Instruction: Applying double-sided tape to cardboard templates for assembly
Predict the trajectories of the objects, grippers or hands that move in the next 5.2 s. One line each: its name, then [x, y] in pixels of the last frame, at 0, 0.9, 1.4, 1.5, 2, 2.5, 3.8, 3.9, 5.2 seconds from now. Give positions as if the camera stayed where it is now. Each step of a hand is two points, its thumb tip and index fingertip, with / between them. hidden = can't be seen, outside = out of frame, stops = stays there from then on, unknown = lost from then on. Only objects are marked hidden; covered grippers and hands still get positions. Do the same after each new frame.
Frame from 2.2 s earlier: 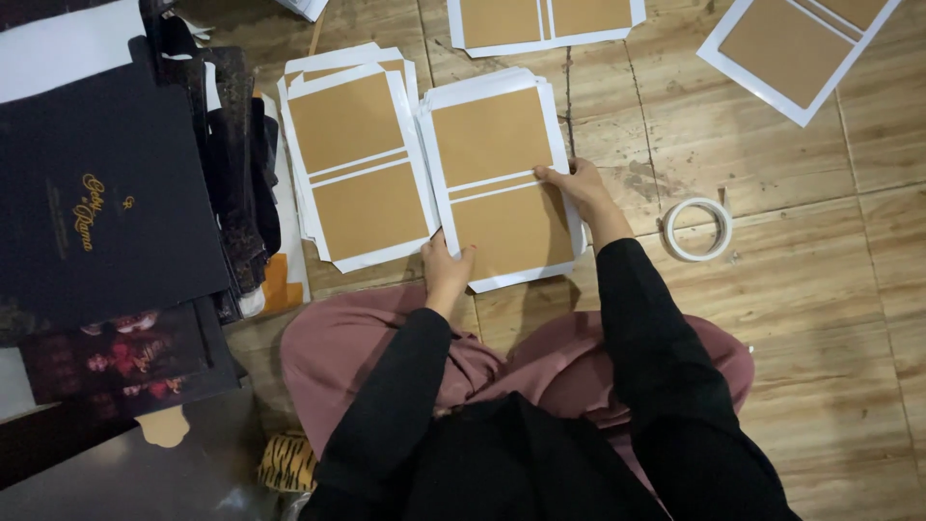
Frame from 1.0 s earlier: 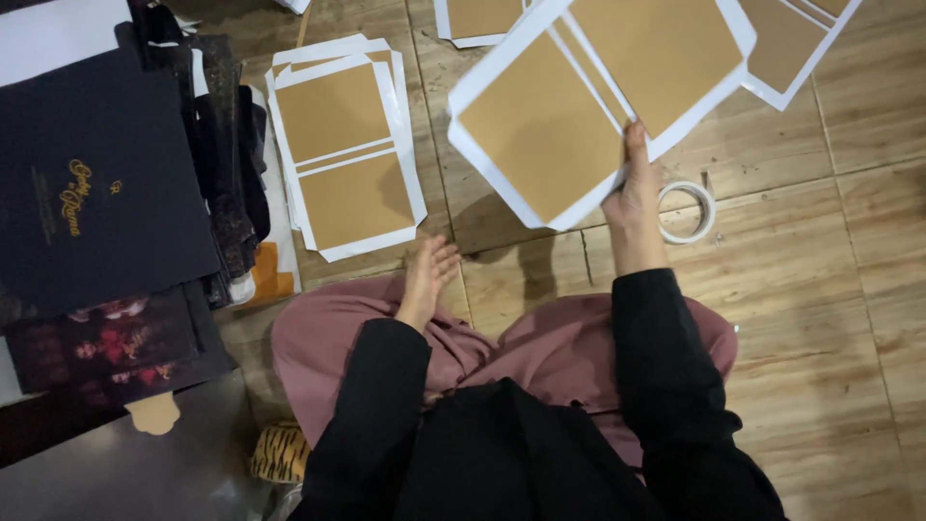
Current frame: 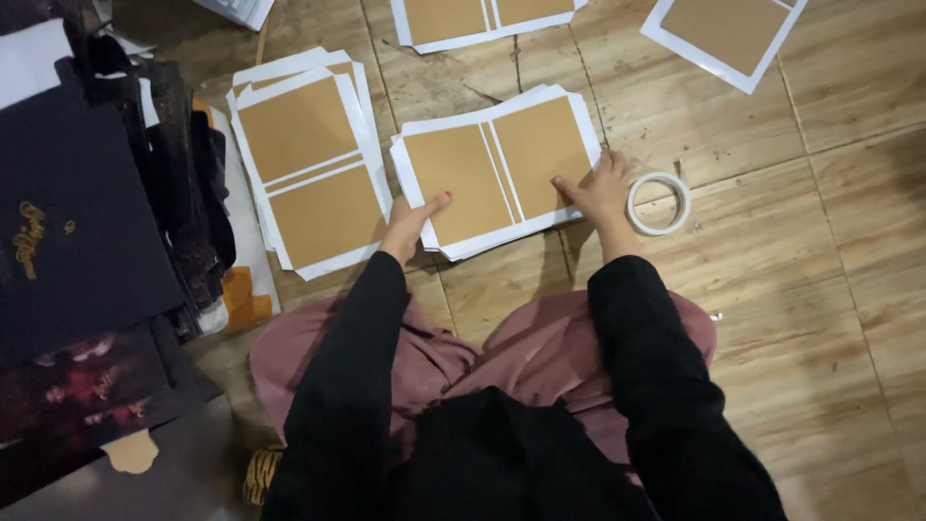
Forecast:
stack of cardboard templates: [499, 172] [537, 206] [532, 172] [528, 171] [524, 182] [511, 237] [496, 249] stops
brown and white cardboard template: hidden hidden hidden hidden hidden hidden [309, 176] [294, 198] outside
left hand: [459, 198]/[434, 193] [467, 226]/[429, 176] [463, 215]/[420, 177] [461, 215]/[420, 182] [457, 232]/[419, 206] [412, 221]/[408, 224] [185, 104]/[178, 110] [117, 113]/[109, 108] [363, 272]/[354, 252]
right hand: [554, 182]/[602, 152] [601, 207]/[618, 152] [600, 198]/[616, 155] [597, 195]/[618, 158] [611, 204]/[630, 168] [591, 216]/[604, 202] [593, 198]/[637, 154] [580, 199]/[612, 157] outside

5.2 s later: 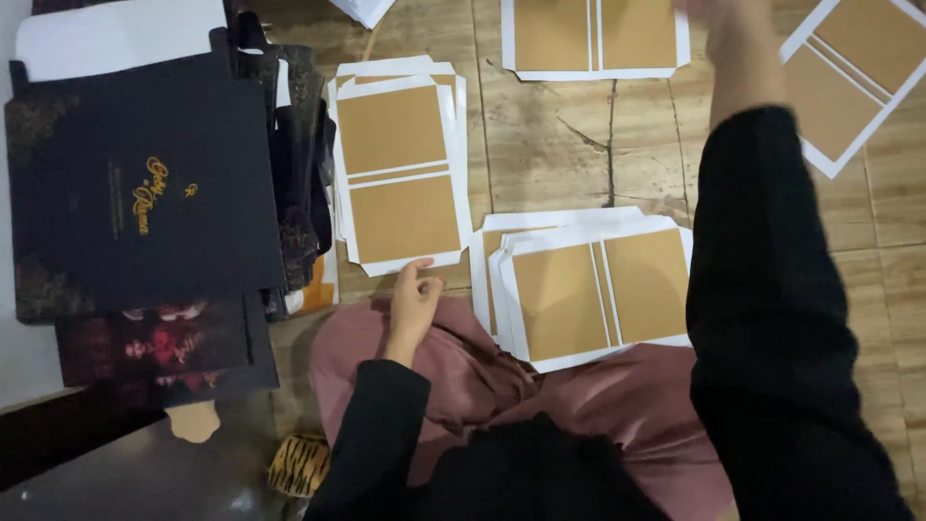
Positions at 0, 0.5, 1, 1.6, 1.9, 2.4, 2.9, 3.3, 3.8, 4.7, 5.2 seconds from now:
brown and white cardboard template: [595, 22] [573, 29] [570, 49] [563, 45] [564, 45] [554, 17] [567, 41] [554, 28] [549, 45] [629, 142] [595, 214]
brown and white cardboard template: [595, 43] [595, 43] [595, 43] hidden hidden hidden hidden hidden hidden [579, 161] [558, 270]
left hand: [436, 285]/[430, 263] [451, 285]/[446, 263] [453, 276]/[448, 266] [452, 277]/[447, 268] [452, 276]/[447, 268] [454, 268]/[446, 263] [456, 266]/[452, 258] [453, 266]/[453, 251] [457, 272]/[458, 260] [464, 232]/[461, 228] [508, 257]/[489, 242]
right hand: outside [646, 68]/[655, 73] [615, 86]/[683, 77] [598, 83]/[669, 76] [599, 85]/[663, 80] [644, 79]/[649, 69] [611, 70]/[631, 87] [596, 65]/[656, 72] [614, 80]/[638, 76] [673, 206]/[681, 198] [661, 279]/[671, 256]

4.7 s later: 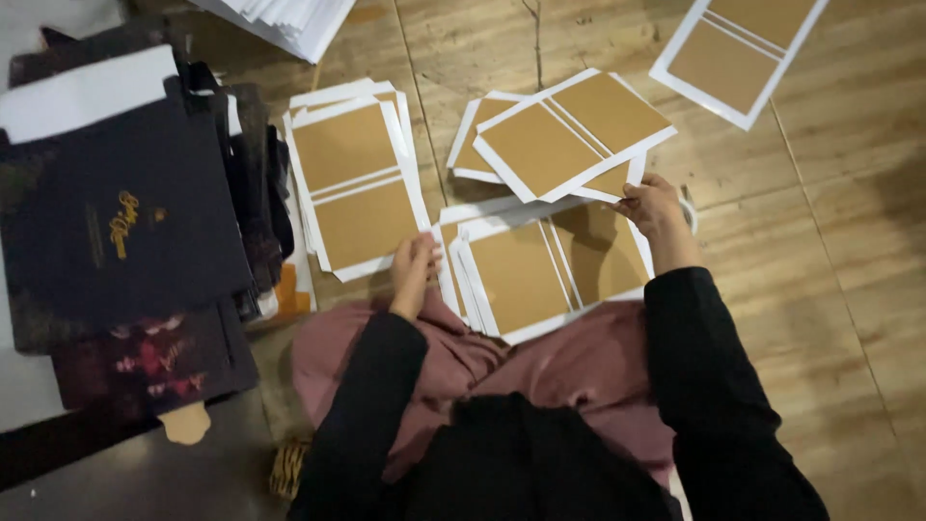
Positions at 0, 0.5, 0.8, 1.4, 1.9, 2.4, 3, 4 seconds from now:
brown and white cardboard template: [574, 133] [548, 193] [576, 209] [572, 261] [576, 221] [584, 226] [581, 230] [540, 240]
brown and white cardboard template: [528, 156] [522, 254] [499, 240] [541, 278] [541, 220] [503, 223] [561, 221] [530, 246]
left hand: [430, 238]/[428, 237] [475, 254]/[456, 244] [461, 272]/[445, 262] [473, 297]/[466, 283] [479, 291]/[461, 269] [472, 297]/[458, 279] [491, 310]/[478, 276] [474, 302]/[439, 284]
right hand: [627, 185]/[633, 176] [626, 253]/[632, 230] [642, 250]/[650, 207] [639, 235]/[729, 167] [647, 245]/[692, 202] [656, 262]/[677, 212] [645, 265]/[665, 207] [628, 234]/[661, 214]

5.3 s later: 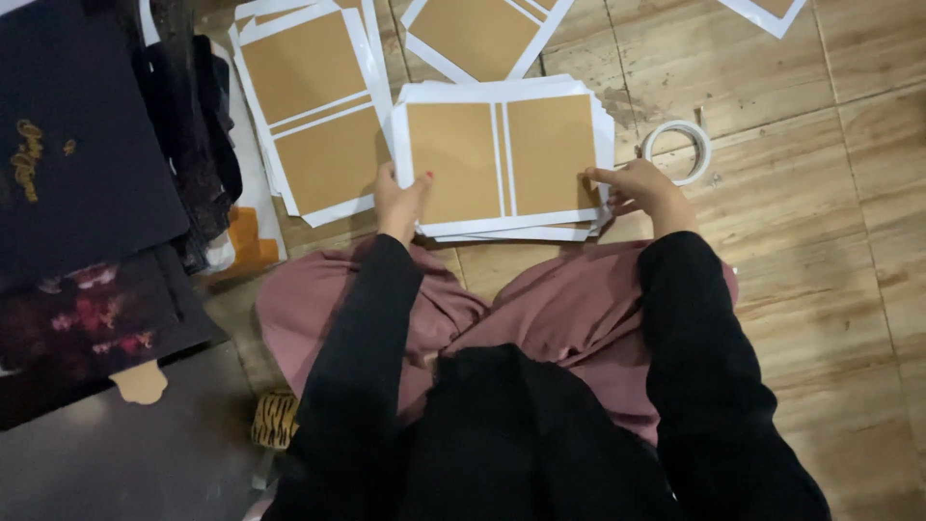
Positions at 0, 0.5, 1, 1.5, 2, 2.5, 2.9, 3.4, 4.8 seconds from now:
roll of white tape: [676, 152] [676, 152] [669, 151] [588, 171] [505, 246] [509, 239] [500, 245] [498, 246] [609, 223]
brown and white cardboard template: [502, 159] [498, 154] [501, 151] [501, 151] [508, 137] [511, 138] [519, 149] stops
left hand: [430, 178]/[402, 169] [438, 201]/[420, 205] [417, 221]/[393, 208] [418, 213]/[410, 198] [440, 221]/[418, 208] [449, 219]/[442, 202] [449, 216]/[448, 214] [450, 218]/[448, 215] [457, 233]/[442, 202]
right hand: [592, 174]/[616, 186] [579, 139]/[607, 142] [692, 147]/[709, 139] [620, 157]/[608, 133] [481, 227]/[484, 221] [484, 217]/[493, 213] [474, 218]/[484, 213] [474, 218]/[484, 215] [579, 202]/[586, 198]

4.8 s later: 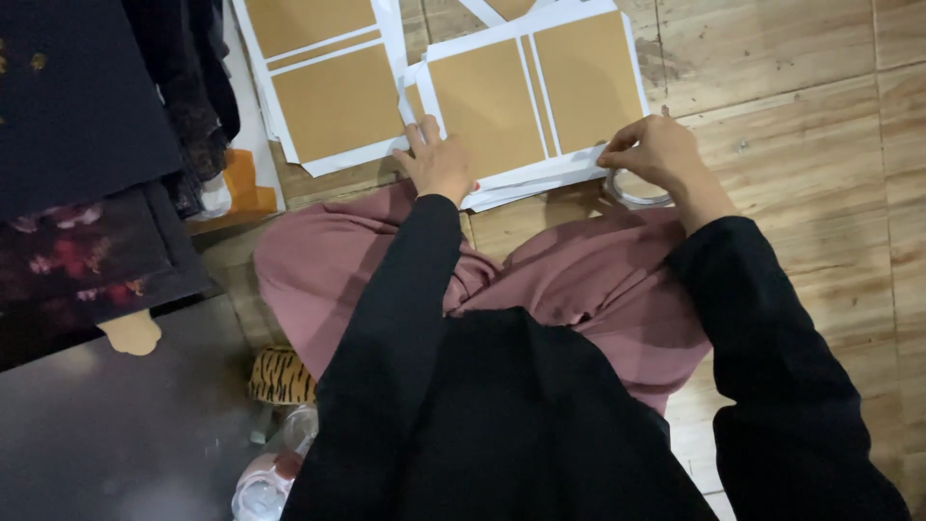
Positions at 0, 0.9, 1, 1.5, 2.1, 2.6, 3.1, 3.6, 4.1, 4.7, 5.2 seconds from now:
roll of white tape: [639, 182] [696, 168] [695, 169] [694, 170] [691, 172] [690, 173] [685, 173] [682, 177] [657, 186] [704, 183] [762, 149]
left hand: [470, 187]/[455, 152] [478, 188]/[458, 158] [477, 187]/[458, 161] [476, 187]/[460, 160] [477, 189]/[460, 161] [468, 177]/[457, 146] [545, 232]/[547, 170] [594, 182]/[611, 152] [606, 163]/[618, 142] [584, 206]/[593, 166] [441, 189]/[415, 165]
right hand: [605, 159]/[612, 154] [658, 149]/[665, 143] [657, 150]/[665, 144] [659, 150]/[664, 142] [658, 151]/[662, 142] [656, 150]/[662, 143] [656, 145]/[661, 137] [657, 143]/[659, 140] [637, 157]/[658, 154] [731, 114]/[741, 140] [673, 92]/[717, 73]

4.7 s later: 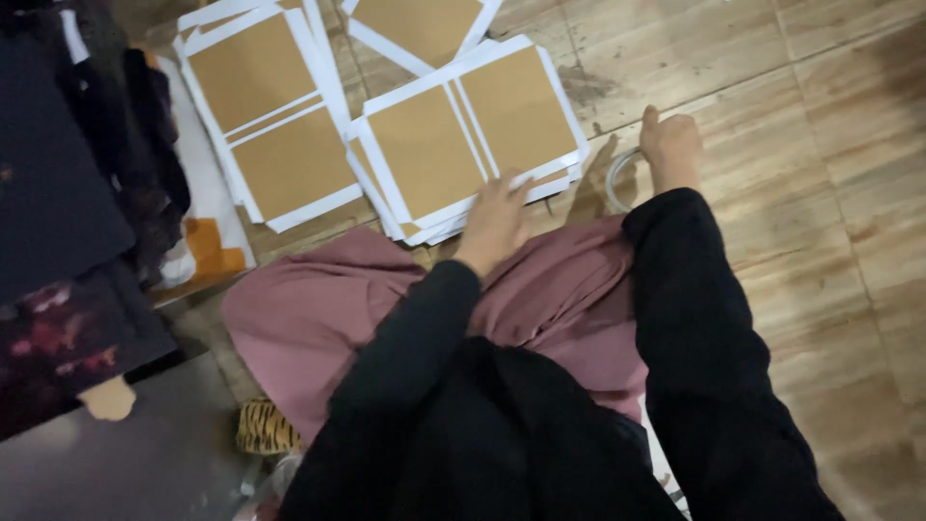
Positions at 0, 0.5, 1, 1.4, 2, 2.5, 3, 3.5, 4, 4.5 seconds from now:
stack of cardboard templates: [467, 139] [467, 139] [467, 139] [467, 139] [445, 110] [445, 116] [448, 120] [440, 126] [424, 34] outside
roll of white tape: [631, 179] [659, 140] stops
brown and white cardboard template: [472, 130] [456, 129] [452, 136] [448, 168] [465, 216] [466, 216] [481, 221] [478, 230] [472, 140] [435, 5]
left hand: [524, 217]/[524, 179] [388, 222]/[363, 203] [404, 206]/[368, 196] [375, 226]/[358, 221] [385, 185]/[366, 210] [374, 159]/[366, 183] [383, 188]/[389, 199] [392, 219]/[389, 211] [362, 179]/[370, 166] [309, 21]/[281, 13]
right hand: [652, 112]/[670, 134] [590, 102]/[626, 79] [546, 134]/[560, 128] [545, 136]/[565, 145] [550, 124]/[578, 135] [535, 122]/[565, 132] [540, 116]/[567, 116] [529, 123]/[551, 112] [576, 8]/outside unknown

